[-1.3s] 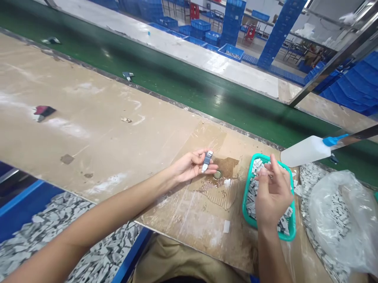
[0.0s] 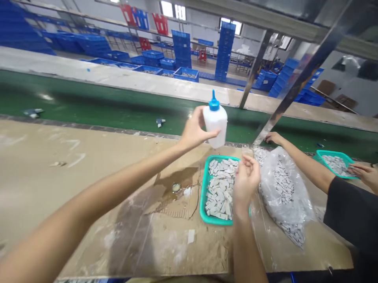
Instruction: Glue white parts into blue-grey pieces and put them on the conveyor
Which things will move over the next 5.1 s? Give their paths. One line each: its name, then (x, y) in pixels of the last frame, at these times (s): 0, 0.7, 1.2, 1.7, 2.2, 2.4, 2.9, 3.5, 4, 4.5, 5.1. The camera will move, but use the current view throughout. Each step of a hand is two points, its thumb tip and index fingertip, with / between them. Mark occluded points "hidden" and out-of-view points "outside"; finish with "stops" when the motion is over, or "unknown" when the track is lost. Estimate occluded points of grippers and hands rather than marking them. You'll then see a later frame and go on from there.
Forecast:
white glue bottle with blue nozzle: (215, 123) (120, 197) (116, 193) (111, 194) (113, 195) (120, 199) (156, 137) (244, 142) stops
small white part: hidden hidden hidden hidden hidden hidden hidden (210, 178) (213, 165) (179, 181) (182, 182)
left hand: (220, 133)/(212, 113) (128, 205)/(144, 179) (132, 196)/(150, 181) (127, 196)/(147, 182) (128, 200)/(149, 181) (134, 204)/(147, 178) (162, 145)/(157, 118) (247, 150)/(245, 132) (217, 152)/(218, 152) (182, 185)/(186, 179) (166, 168)/(172, 168)
right hand: (239, 165)/(238, 159) (218, 184)/(213, 180) (220, 184)/(215, 181) (219, 183)/(216, 180) (220, 183)/(214, 181) (219, 182)/(214, 183) (214, 175)/(216, 178) (208, 180)/(207, 180) (216, 163)/(215, 164) (175, 183)/(183, 182) (178, 186)/(185, 185)

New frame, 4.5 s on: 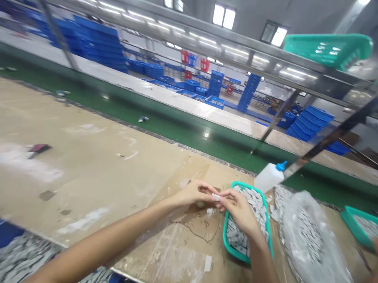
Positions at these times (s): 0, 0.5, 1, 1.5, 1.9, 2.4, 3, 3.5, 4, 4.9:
blue-grey piece: (308, 189) (308, 189) (308, 189) (308, 189) (308, 189) (308, 189) (308, 189) (239, 177) (191, 168) (203, 177)
small white part: (216, 197) (212, 198) (213, 198) (212, 199) (211, 200) (210, 201) (212, 196) (213, 195) (210, 198) (201, 200)
left hand: (219, 200)/(218, 196) (204, 181)/(204, 182) (187, 172)/(192, 171) (181, 176)/(185, 182) (180, 183)/(186, 188) (181, 180)/(188, 184) (222, 159)/(227, 158) (233, 154)/(232, 154) (195, 171)/(194, 164) (196, 183)/(198, 174)
right hand: (217, 197)/(218, 198) (209, 201)/(212, 202) (213, 200)/(212, 204) (214, 201)/(212, 203) (212, 203)/(210, 205) (213, 203)/(208, 202) (214, 200)/(209, 197) (215, 200)/(211, 193) (212, 200)/(209, 194) (203, 205)/(200, 203)

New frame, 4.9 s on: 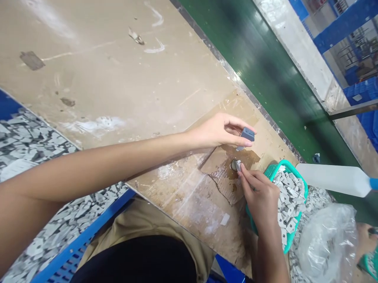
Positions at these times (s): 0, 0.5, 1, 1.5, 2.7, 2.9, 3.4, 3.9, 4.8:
blue-grey piece: (247, 135) (247, 139) (245, 149) (244, 168) (235, 167) (232, 167) (227, 141) (214, 133) (241, 68)
small white part: (239, 165) (238, 166) (254, 166) (246, 171) (227, 162) (222, 160) (224, 132) (214, 126) (241, 63)
left hand: (251, 147)/(256, 135) (250, 151)/(255, 139) (247, 160)/(250, 153) (246, 179)/(255, 171) (249, 183)/(251, 175) (251, 186)/(251, 177) (255, 151)/(253, 142) (233, 140)/(238, 134) (259, 73)/(261, 60)
right hand: (242, 173)/(236, 166) (240, 173)/(236, 167) (261, 177)/(263, 164) (264, 183)/(264, 173) (262, 182)/(250, 168) (261, 185)/(249, 171) (311, 190)/(302, 173) (272, 187)/(271, 184) (265, 195)/(263, 183)

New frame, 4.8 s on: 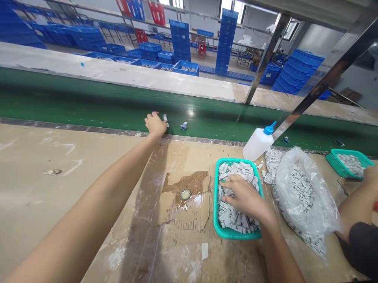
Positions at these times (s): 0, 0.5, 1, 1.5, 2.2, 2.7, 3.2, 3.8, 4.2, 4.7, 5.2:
blue-grey piece: (165, 121) (158, 120) stops
blue-grey piece: (184, 125) (184, 127) (126, 181) (72, 201) (105, 192) (115, 192) (131, 198) (140, 203) (129, 202) (84, 203) (137, 182)
small white part: (165, 117) (156, 117) stops
small white part: hidden hidden (203, 198) (134, 208) (142, 207) (140, 208) (153, 195) (147, 199) (130, 200) (114, 189) (149, 174)
left hand: (166, 122)/(162, 115) (191, 131)/(185, 128) (163, 151)/(176, 154) (163, 171)/(171, 169) (160, 172)/(162, 167) (163, 176)/(165, 168) (175, 194)/(174, 186) (177, 203)/(176, 194) (178, 199)/(177, 190) (166, 183)/(167, 178) (169, 174)/(171, 166)
right hand: (224, 198)/(219, 189) (221, 197)/(221, 193) (221, 186)/(215, 178) (189, 192)/(185, 191) (186, 201)/(183, 198) (184, 202)/(179, 199) (191, 192)/(179, 187) (195, 196)/(168, 195) (188, 198)/(168, 195) (212, 179)/(207, 166) (238, 179)/(233, 175)

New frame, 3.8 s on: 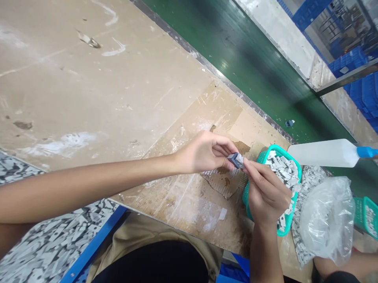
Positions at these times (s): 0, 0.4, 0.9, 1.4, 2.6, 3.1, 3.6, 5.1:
blue-grey piece: (234, 160) (234, 156) (227, 143) (227, 131) outside stops
blue-grey piece: (290, 123) (290, 123) (290, 123) (290, 123) (290, 123) (290, 123) (255, 75) (219, 132)
small white part: (239, 159) (237, 153) (230, 134) (228, 125) outside stops
small white part: hidden hidden hidden hidden (276, 172) (264, 165) (259, 163) (225, 158)
left hand: (236, 170)/(238, 159) (236, 165)/(235, 155) (226, 139)/(229, 134) (235, 131)/(232, 122) (286, 173)/(272, 162) (271, 135)/(267, 128) (250, 82)/(245, 78) (236, 136)/(239, 123)
right hand: (253, 173)/(245, 162) (245, 170)/(232, 157) (281, 168)/(285, 152) (288, 177)/(282, 169) (273, 170)/(275, 172) (265, 171)/(261, 161) (262, 169)/(254, 163) (230, 166)/(224, 159)

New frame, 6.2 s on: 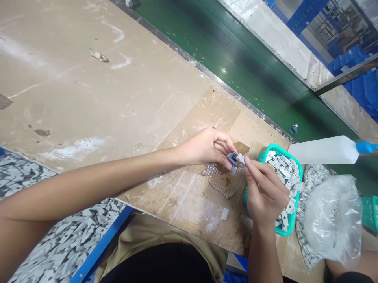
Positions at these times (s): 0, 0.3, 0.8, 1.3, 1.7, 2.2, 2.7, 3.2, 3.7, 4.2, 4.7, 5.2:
blue-grey piece: (233, 159) (234, 159) (232, 157) (225, 153) (215, 144) (215, 83) (210, 65) (191, 46) (191, 46) (191, 46) (191, 46) hidden
blue-grey piece: (294, 129) (294, 129) (294, 129) (294, 129) (294, 129) (294, 129) (294, 129) (334, 96) hidden hidden (214, 119) (215, 122)
small white part: (240, 159) (238, 158) (234, 155) (228, 147) (220, 139) (217, 83) (207, 66) (197, 48) (197, 48) (197, 48) (197, 48) hidden
small white part: hidden hidden hidden hidden hidden hidden hidden hidden (268, 169) (244, 160) (226, 159) (224, 159)
left hand: (238, 174)/(235, 157) (240, 173)/(235, 158) (236, 167)/(235, 155) (236, 155)/(239, 149) (224, 143)/(230, 140) (231, 90)/(231, 82) (227, 69)/(226, 57) (256, 99)/(256, 94) (251, 122)/(250, 120) (232, 124)/(233, 124) (231, 120)/(233, 121) (232, 124)/(232, 126)
right hand: (248, 170)/(245, 159) (250, 172)/(242, 160) (248, 170)/(233, 156) (263, 166)/(262, 149) (303, 168)/(302, 155) (268, 163)/(272, 157) (261, 172)/(256, 170) (267, 165)/(272, 157) (268, 168)/(268, 165) (245, 166)/(240, 155) (230, 166)/(225, 161) (227, 165)/(222, 161)

